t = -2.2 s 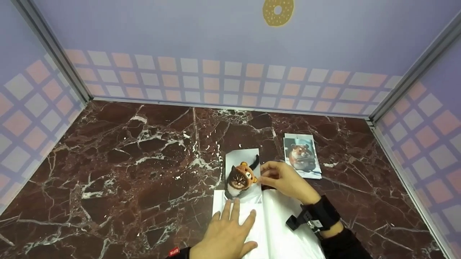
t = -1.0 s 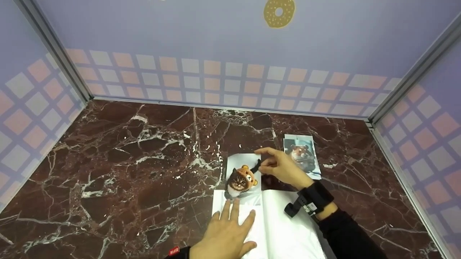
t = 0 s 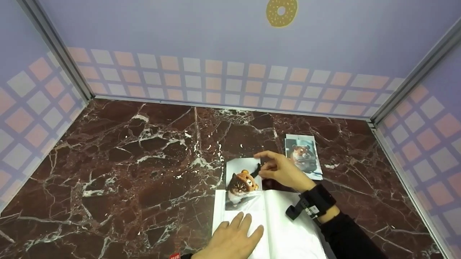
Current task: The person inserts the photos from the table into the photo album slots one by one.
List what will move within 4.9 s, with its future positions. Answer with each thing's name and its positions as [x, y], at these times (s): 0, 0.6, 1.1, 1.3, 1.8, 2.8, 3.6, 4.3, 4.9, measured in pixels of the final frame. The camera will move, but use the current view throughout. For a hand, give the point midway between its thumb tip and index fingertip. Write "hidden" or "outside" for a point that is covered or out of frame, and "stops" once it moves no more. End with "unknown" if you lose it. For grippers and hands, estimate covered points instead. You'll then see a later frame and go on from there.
cat photo: [243, 184] [243, 188] [243, 194] [243, 195] [243, 199] [243, 209] [243, 217] [244, 222] [244, 222]
left hand: [260, 239] [260, 238] [259, 238] [260, 239] [262, 249] [262, 248] [261, 247] [259, 246] [265, 243]
right hand: [253, 164] [252, 168] [252, 172] [252, 172] [252, 173] [252, 179] [251, 186] stops

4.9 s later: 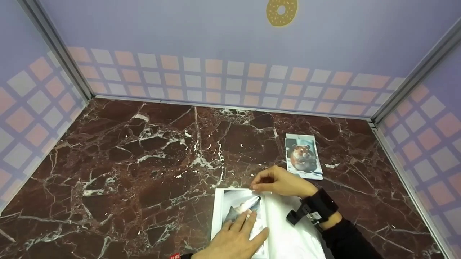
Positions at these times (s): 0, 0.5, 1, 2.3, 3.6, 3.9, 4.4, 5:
cat photo: [243, 222] [235, 217] stops
left hand: [265, 242] [260, 244] [255, 243] [275, 240] stops
right hand: [250, 186] [261, 178] [269, 172] [304, 157] [311, 158] [312, 156] [315, 153] [317, 147]

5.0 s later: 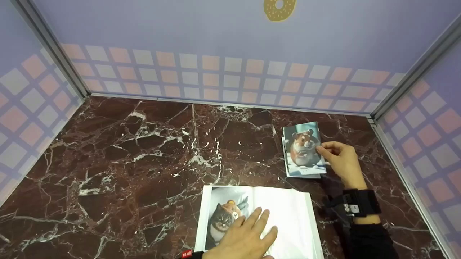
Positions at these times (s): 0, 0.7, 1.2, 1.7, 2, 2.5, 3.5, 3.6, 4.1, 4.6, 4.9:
hamster photo: [304, 149] [299, 144] [292, 146] [283, 148] [275, 152] [267, 156] [268, 154] [268, 153] [267, 156] [268, 161] [271, 161]
right hand: [315, 145] [311, 143] [303, 145] [295, 150] [287, 156] [276, 160] [275, 159] [276, 159] [275, 160] [281, 164] [284, 164]

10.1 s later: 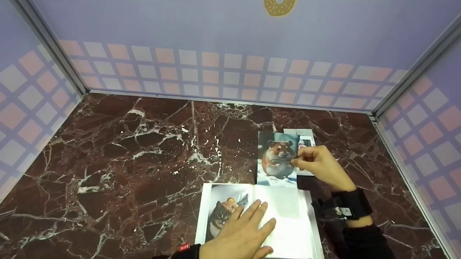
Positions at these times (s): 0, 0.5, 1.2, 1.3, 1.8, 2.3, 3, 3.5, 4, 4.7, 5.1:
hamster photo: [278, 160] [278, 160] [277, 160] [277, 160] [278, 159] [277, 160] [277, 162] [275, 161] [275, 170] stops
right hand: [290, 161] [289, 162] [289, 162] [289, 162] [290, 161] [289, 161] [288, 162] [287, 162] [287, 171] [283, 157] [283, 155]

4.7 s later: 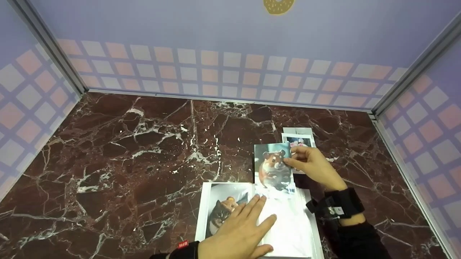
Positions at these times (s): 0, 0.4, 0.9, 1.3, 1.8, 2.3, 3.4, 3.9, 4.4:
hamster photo: [274, 170] [274, 172] [274, 175] [274, 179] [274, 182] [273, 186] [274, 194] [274, 196] [274, 200]
left hand: [272, 228] [274, 225] [273, 226] [272, 227] [272, 227] [272, 227] [273, 229] [276, 239] [276, 240]
right hand: [282, 156] [283, 153] [280, 153] [279, 158] [278, 159] [277, 161] [276, 167] [276, 168] [275, 172]

